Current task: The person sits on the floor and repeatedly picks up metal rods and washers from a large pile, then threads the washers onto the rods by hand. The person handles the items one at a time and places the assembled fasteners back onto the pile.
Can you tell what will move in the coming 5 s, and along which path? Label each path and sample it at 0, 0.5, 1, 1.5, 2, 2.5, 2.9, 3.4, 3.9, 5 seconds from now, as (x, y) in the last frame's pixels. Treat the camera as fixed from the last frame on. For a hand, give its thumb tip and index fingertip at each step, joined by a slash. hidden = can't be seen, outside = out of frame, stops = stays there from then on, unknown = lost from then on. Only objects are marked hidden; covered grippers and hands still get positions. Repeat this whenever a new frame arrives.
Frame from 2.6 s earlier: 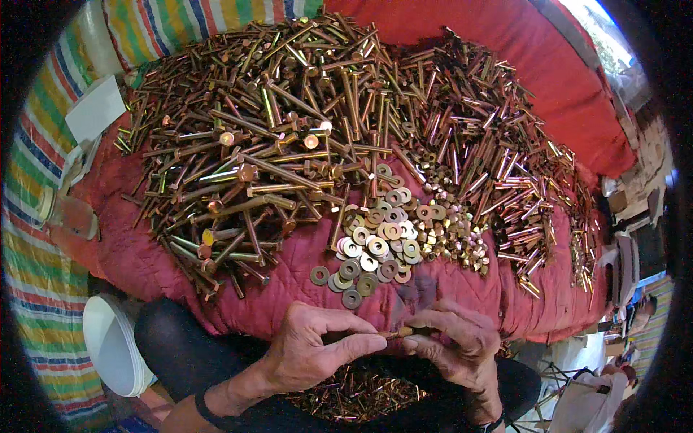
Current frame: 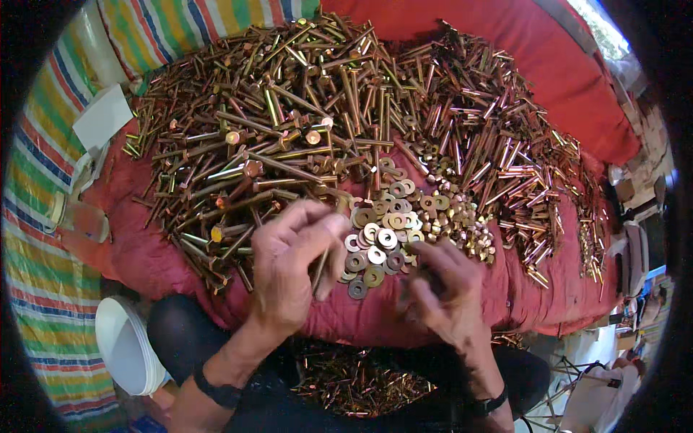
long hex bolt: (328, 249) (360, 267) (378, 273) (385, 299) (375, 317) (376, 319) (371, 315) (365, 307) (363, 316) (363, 336)
metal sleeve tube: (431, 278) (440, 278) (444, 288) (445, 279) (429, 311) hidden hidden hidden hidden hidden
flat washer: hidden hidden (415, 280) (389, 299) (378, 318) hidden hidden hidden hidden hidden
small brass nut: hidden hidden hidden hidden hidden hidden hidden hidden (412, 311) (412, 329)
left hand: (334, 222)/(344, 230) (360, 267)/(362, 243) (378, 280)/(369, 261) (376, 307)/(372, 301) (373, 319)/(363, 314) (390, 313)/(402, 310) (384, 313)/(390, 306) (380, 309)/(384, 301) (382, 319)/(382, 318) (382, 328)/(385, 341)
right hand: (418, 282)/(417, 250) (413, 277)/(417, 266) (412, 299)/(418, 267) (439, 292)/(435, 258) (424, 322)/(419, 292) (428, 292)/(436, 266) (436, 256)/(440, 237) (447, 279)/(443, 255) (415, 322)/(416, 301) (412, 341)/(416, 320)

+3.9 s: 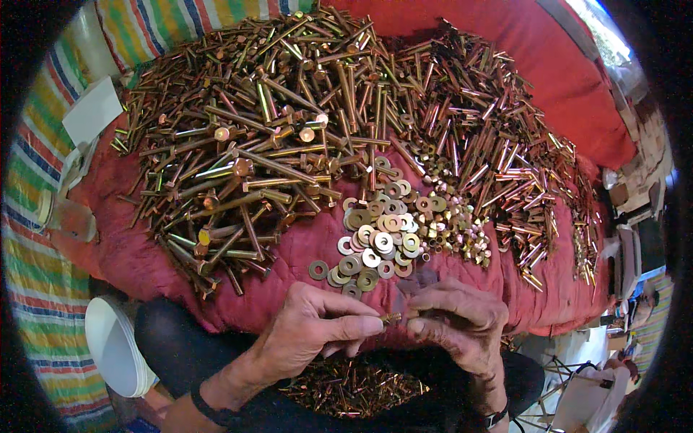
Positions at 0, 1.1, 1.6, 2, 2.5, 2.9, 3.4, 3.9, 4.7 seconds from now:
long hex bolt: (357, 323) (359, 342) (361, 339) (355, 330) (357, 329) (357, 328) (365, 366) hidden hidden
small brass nut: (407, 316) (407, 334) (416, 334) (410, 328) (410, 328) (406, 327) (409, 378) hidden hidden
left hand: (377, 325)/(376, 324) (377, 334)/(380, 347) (388, 347)/(390, 335) (382, 336)/(383, 332) (382, 337)/(382, 336) (381, 333)/(383, 337) (386, 377)/(387, 368) (293, 258)/(296, 237) (310, 242)/(317, 219)
right hand: (410, 327)/(412, 307) (407, 346)/(412, 326) (421, 320)/(424, 323) (405, 342)/(415, 318) (409, 338)/(426, 304) (408, 332)/(422, 289) (430, 321)/(433, 309) (508, 238)/(511, 222) (503, 245)/(501, 220)

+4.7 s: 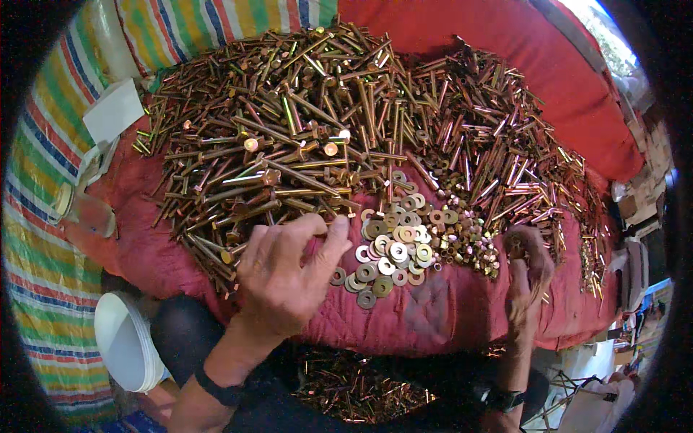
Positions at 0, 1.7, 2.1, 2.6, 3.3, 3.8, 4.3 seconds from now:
long hex bolt: hidden (383, 319) (372, 323) (374, 319) (375, 324) (375, 335) (377, 340)
small brass nut: hidden hidden hidden hidden hidden (433, 319) (418, 335)
left hand: (330, 249)/(339, 227) (374, 336)/(383, 328) (377, 333)/(371, 324) (376, 288)/(403, 321) (388, 329)/(391, 321) (385, 330)/(383, 338) (388, 340)/(386, 344)
right hand: (511, 257)/(510, 233) (415, 324)/(411, 298) (432, 328)/(422, 297) (382, 379)/(364, 352) (438, 281)/(439, 265) (427, 335)/(433, 311) (415, 348)/(419, 320)

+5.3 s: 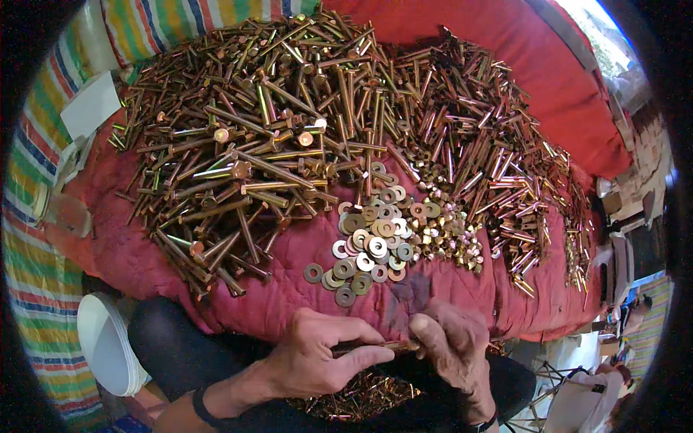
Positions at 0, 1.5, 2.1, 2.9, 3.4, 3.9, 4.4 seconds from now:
long hex bolt: (363, 347) (360, 340) (361, 338) (347, 343) hidden hidden hidden
small brass nut: (414, 345) (402, 339) (405, 337) (383, 343) hidden hidden hidden
left hand: (384, 357)/(382, 347) (378, 344)/(376, 344) (379, 343)/(376, 348) (357, 337)/(359, 345) (297, 275)/(322, 249) (286, 234)/(301, 211) (309, 271)/(312, 255)
right hand: (400, 344)/(409, 322) (394, 357)/(400, 324) (390, 356)/(401, 330) (398, 359)/(410, 319) (475, 229)/(483, 211) (470, 208)/(469, 188) (488, 202)/(487, 182)

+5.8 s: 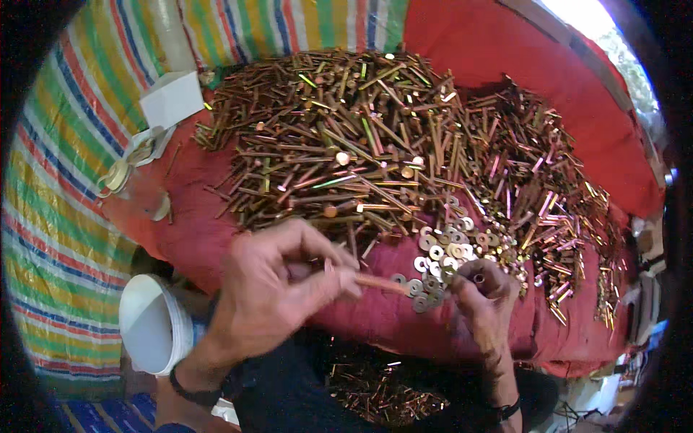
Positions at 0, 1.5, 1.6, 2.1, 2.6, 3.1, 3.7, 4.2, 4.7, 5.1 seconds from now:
long hex bolt: (366, 279) hidden (414, 344) (407, 334) (410, 338) (402, 352) (411, 346) (408, 345) stops
metal sleeve tube: (479, 280) hidden (428, 342) hidden hidden hidden hidden hidden hidden hidden
small brass nut: hidden hidden hidden hidden (449, 335) (441, 348) (450, 346) (448, 349) (444, 345) (439, 347)
left hand: (344, 266)/(337, 264) (409, 317)/(428, 337) (418, 335)/(429, 337) (418, 337)/(425, 328) (418, 338)/(416, 341) (418, 340)/(417, 355) (426, 350)/(424, 343) (424, 350)/(423, 348) stops
right hand: (455, 283)/(456, 282) (400, 383)/(390, 354) (458, 329)/(461, 307) (475, 288)/(479, 281) (458, 337)/(457, 321) (447, 360)/(447, 338) (449, 348)/(455, 339) (442, 362)/(451, 342) (445, 351)/(461, 317) (435, 356)/(444, 339)

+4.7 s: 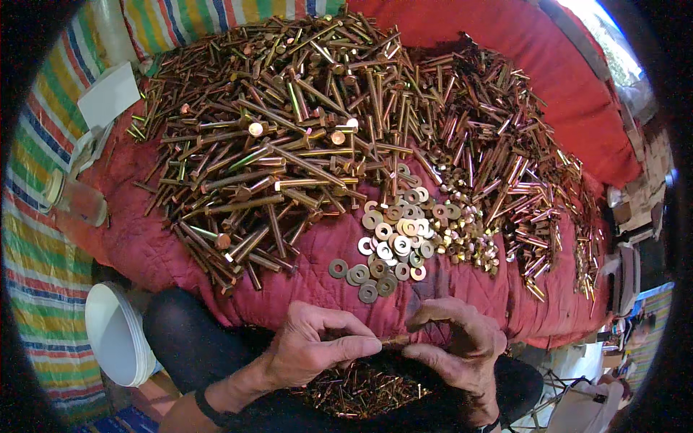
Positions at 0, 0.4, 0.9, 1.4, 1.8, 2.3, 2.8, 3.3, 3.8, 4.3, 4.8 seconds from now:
long hex bolt: hidden hidden hidden hidden hidden hidden (305, 192) (368, 299) (367, 314) (373, 309) (342, 305)
metal sleeve tube: hidden hidden hidden hidden hidden (403, 287) (421, 274) (431, 284) (424, 314) (428, 285) (348, 302)
flat washer: hidden hidden hidden hidden hidden hidden hidden (413, 293) (392, 303) (391, 307) hidden
left hand: (374, 346)/(376, 346) (373, 345)/(373, 346) (339, 319)/(357, 303) (312, 253)/(310, 247) (280, 235)/(289, 205) (291, 208)/(303, 192) (333, 230)/(344, 213) (375, 301)/(386, 278) (377, 315)/(385, 295) (385, 315)/(384, 299) (337, 274)/(358, 262)
right hand: (403, 348)/(419, 308) (393, 353)/(401, 334) (507, 227)/(514, 222) (489, 214)/(509, 199) (502, 217)/(502, 206) (400, 298)/(405, 281) (416, 282)/(412, 275) (417, 294)/(422, 274) (418, 310)/(420, 288) (464, 259)/(431, 247) (375, 289)/(395, 249)

